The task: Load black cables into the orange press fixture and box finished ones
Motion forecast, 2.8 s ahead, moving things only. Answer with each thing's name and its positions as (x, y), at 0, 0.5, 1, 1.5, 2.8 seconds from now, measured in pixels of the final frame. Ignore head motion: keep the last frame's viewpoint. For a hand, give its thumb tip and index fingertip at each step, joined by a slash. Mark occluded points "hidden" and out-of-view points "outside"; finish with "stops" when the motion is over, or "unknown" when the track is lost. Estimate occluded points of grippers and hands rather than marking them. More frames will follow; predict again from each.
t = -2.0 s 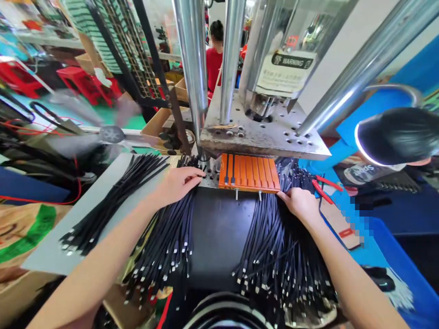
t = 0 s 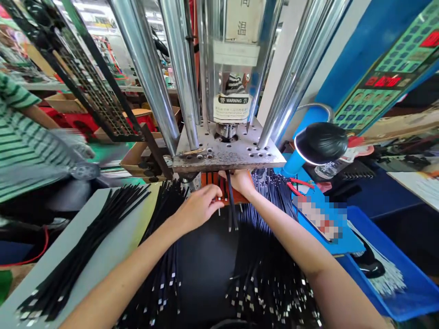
black flat cable: (229, 199) (221, 190) stops
black flat cable: (233, 203) (226, 190) stops
left hand: (223, 201)/(223, 195) (227, 186)/(226, 177) (224, 173)/(223, 168) (178, 196)/(177, 197) (271, 143)/(245, 153)
right hand: (219, 169)/(224, 178) (229, 170)/(226, 170) (236, 183)/(236, 181) (264, 202)/(272, 208) (233, 191)/(243, 200)

